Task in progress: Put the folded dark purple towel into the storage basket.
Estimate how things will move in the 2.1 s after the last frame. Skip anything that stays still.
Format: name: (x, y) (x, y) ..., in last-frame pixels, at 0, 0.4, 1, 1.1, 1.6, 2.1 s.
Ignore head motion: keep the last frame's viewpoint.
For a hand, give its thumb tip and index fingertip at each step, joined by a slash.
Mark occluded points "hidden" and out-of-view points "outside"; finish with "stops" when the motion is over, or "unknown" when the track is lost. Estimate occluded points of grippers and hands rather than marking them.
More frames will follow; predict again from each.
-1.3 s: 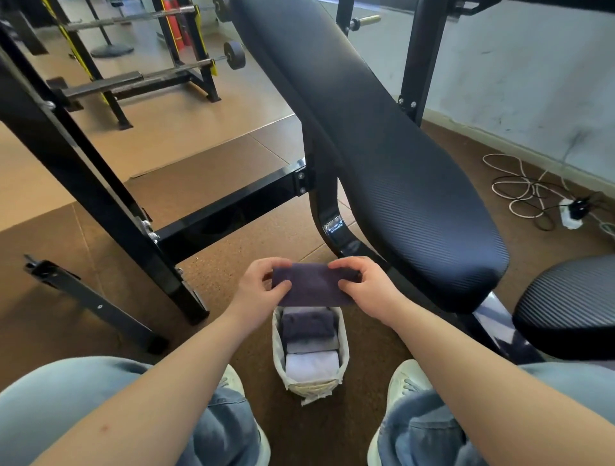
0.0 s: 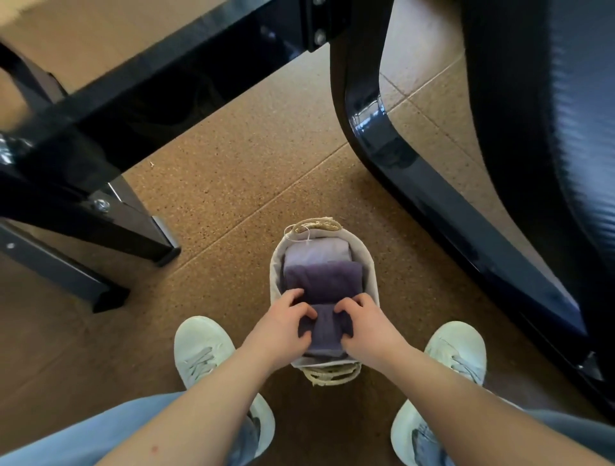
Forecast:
folded dark purple towel: (325, 330) (325, 316) stops
left hand: (312, 327)/(319, 311) (309, 316)/(316, 297) (305, 328)/(319, 302) (302, 326)/(317, 301) (293, 326)/(306, 304) (303, 309)/(303, 269)
right hand: (341, 332)/(330, 306) (338, 322)/(330, 292) (347, 339)/(326, 298) (345, 338)/(325, 297) (350, 332)/(329, 295) (351, 318)/(333, 281)

